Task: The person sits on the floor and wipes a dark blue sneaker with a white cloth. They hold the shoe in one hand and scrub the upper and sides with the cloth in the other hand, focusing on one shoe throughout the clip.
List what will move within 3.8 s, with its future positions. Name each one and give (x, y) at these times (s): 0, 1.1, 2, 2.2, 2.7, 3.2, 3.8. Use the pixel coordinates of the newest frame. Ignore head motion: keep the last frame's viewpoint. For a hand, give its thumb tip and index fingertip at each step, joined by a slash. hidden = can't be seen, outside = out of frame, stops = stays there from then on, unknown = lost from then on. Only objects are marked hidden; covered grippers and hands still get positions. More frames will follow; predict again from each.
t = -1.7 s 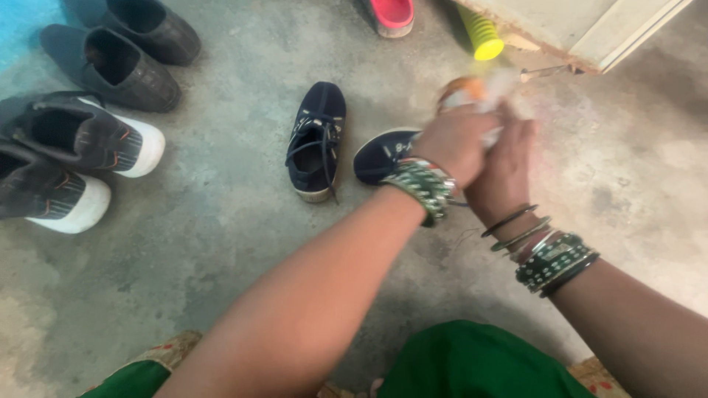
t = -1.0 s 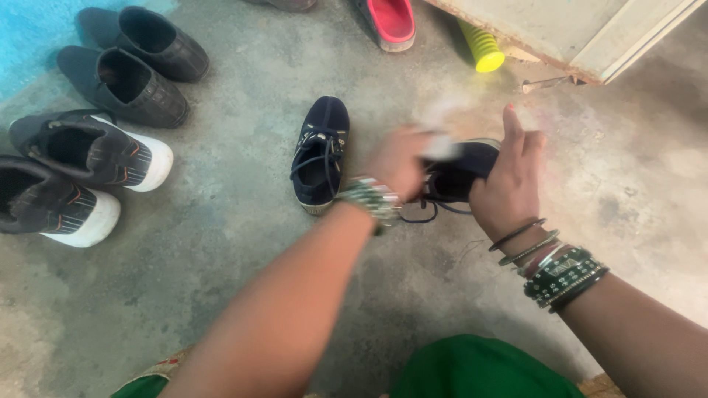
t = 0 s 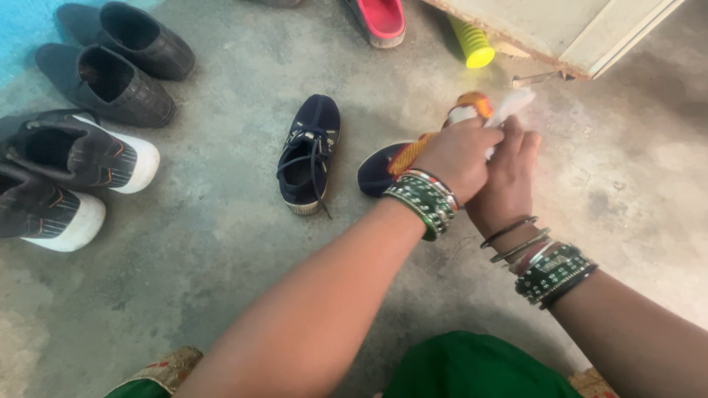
dark blue sneaker: (404, 168) (406, 168) (428, 166) (417, 167) (432, 166) stops
white cloth with orange border: (478, 114) (466, 109) (375, 144) (454, 119) (396, 123) (366, 145) (376, 142)
left hand: (476, 152)/(494, 139) (466, 152)/(484, 138) (384, 152)/(395, 149) (453, 147)/(481, 121) (399, 159)/(416, 136) (364, 163)/(379, 143) (368, 162)/(388, 137)
right hand: (470, 160)/(507, 110) (479, 164)/(502, 107) (487, 172)/(507, 107) (480, 166)/(500, 107) (483, 169)/(507, 104) stops

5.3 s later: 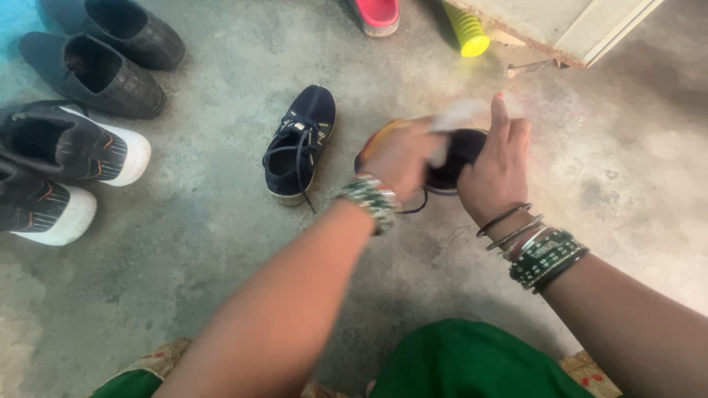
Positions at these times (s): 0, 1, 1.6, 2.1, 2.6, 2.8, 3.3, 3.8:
dark blue sneaker: (437, 163) (395, 161) (395, 164) (434, 160) (421, 158) (392, 162) (407, 163) (424, 159)
white cloth with orange border: (440, 127) (452, 112) (461, 107) (415, 112) (377, 116) (456, 106) (439, 110) (386, 107)
left hand: (441, 139)/(457, 127) (472, 138)/(482, 128) (480, 132)/(490, 122) (441, 137)/(457, 114) (377, 143)/(390, 131) (468, 140)/(493, 119) (457, 134)/(477, 110) (393, 147)/(402, 137)
right hand: (477, 160)/(499, 103) (460, 154)/(501, 95) (466, 151)/(492, 94) (471, 155)/(500, 87) (476, 160)/(496, 90) (466, 150)/(499, 93) (470, 154)/(492, 89) (475, 160)/(495, 90)

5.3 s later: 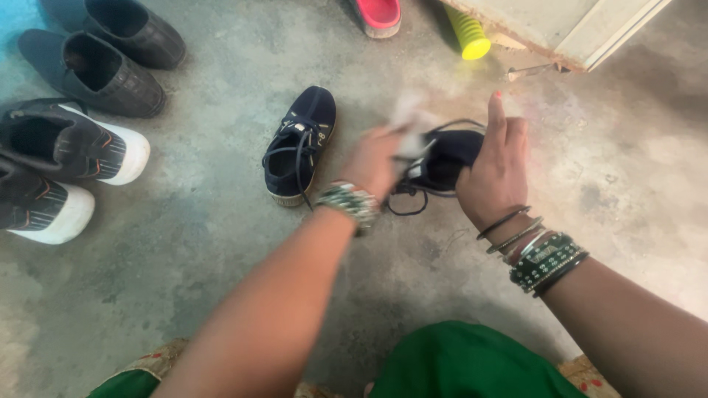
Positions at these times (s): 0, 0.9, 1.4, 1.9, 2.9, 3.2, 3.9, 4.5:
dark blue sneaker: (429, 161) (440, 158) (422, 158) (416, 159) (425, 162) (429, 160) (391, 163) (393, 160)
white cloth with orange border: (410, 127) (425, 108) (374, 122) (364, 134) (416, 125) (409, 111) (477, 115) (481, 113)
left hand: (403, 156)/(418, 121) (429, 141)/(457, 107) (370, 150)/(385, 128) (359, 145)/(368, 137) (397, 143)/(411, 142) (413, 143)/(422, 130) (469, 138)/(484, 131) (468, 139)/(486, 126)
right hand: (478, 165)/(499, 96) (470, 156)/(502, 90) (476, 161)/(499, 90) (474, 161)/(497, 90) (475, 166)/(498, 97) (470, 161)/(493, 95) (468, 156)/(496, 98) (466, 155)/(496, 98)

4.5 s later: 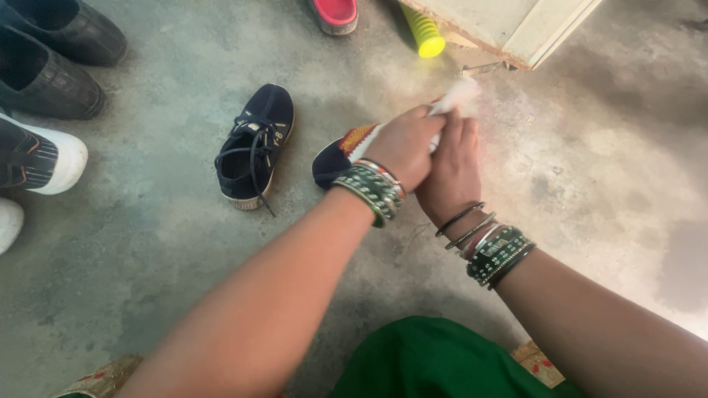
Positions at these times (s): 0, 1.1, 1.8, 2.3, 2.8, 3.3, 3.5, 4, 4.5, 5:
dark blue sneaker: (354, 159) (370, 161) (369, 161) (355, 163) (390, 160) (374, 159) (353, 162) (366, 160) (376, 159) (369, 159)
white cloth with orange border: (437, 111) (389, 123) (424, 113) (416, 114) (363, 120) (332, 128) (433, 116) (395, 116) (338, 122) (317, 136)
left hand: (426, 136)/(443, 124) (402, 142)/(425, 118) (414, 142)/(433, 129) (412, 141)/(436, 122) (371, 146)/(391, 117) (326, 151)/(341, 128) (420, 142)/(435, 131) (407, 140)/(424, 123) (334, 155)/(350, 126) (306, 161)/(324, 135)

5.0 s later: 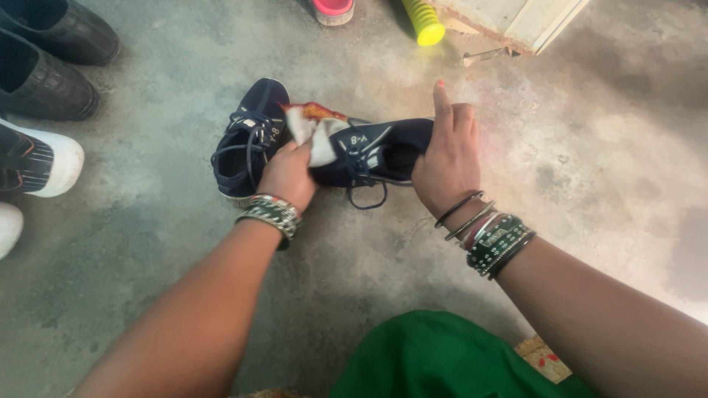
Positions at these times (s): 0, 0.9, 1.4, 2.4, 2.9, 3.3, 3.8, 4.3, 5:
dark blue sneaker: (371, 153) (357, 156) (357, 156) (372, 149) (370, 150) (375, 153) (353, 155) (378, 154) (354, 154)
white cloth with orange border: (316, 130) (427, 104) (399, 111) (330, 122) (321, 130) (407, 113) (431, 109) (382, 118) (426, 111)
left hand: (306, 157)/(324, 129) (416, 131)/(439, 112) (409, 132)/(432, 104) (319, 156)/(334, 133) (311, 160)/(323, 140) (384, 140)/(412, 112) (419, 139)/(442, 116) (395, 145)/(419, 109) (419, 136)/(438, 118)

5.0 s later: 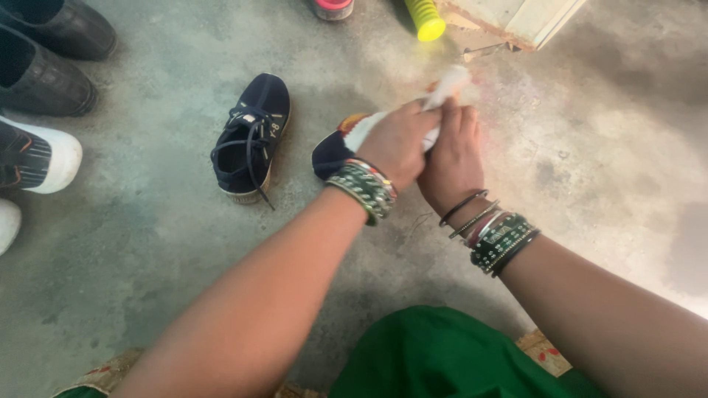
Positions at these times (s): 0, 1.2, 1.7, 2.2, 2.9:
dark blue sneaker: (354, 151) (353, 152) (377, 151) (370, 153) (361, 120)
white cloth with orange border: (426, 108) (426, 106) (327, 117) (311, 113) (330, 64)
left hand: (420, 133)/(438, 115) (418, 134)/(440, 116) (319, 147)/(328, 109) (305, 150)/(306, 108) (262, 150)/(234, 123)
right hand: (426, 143)/(449, 87) (429, 146)/(452, 88) (403, 146)/(449, 95) (403, 174)/(412, 135) (401, 169)/(395, 147)

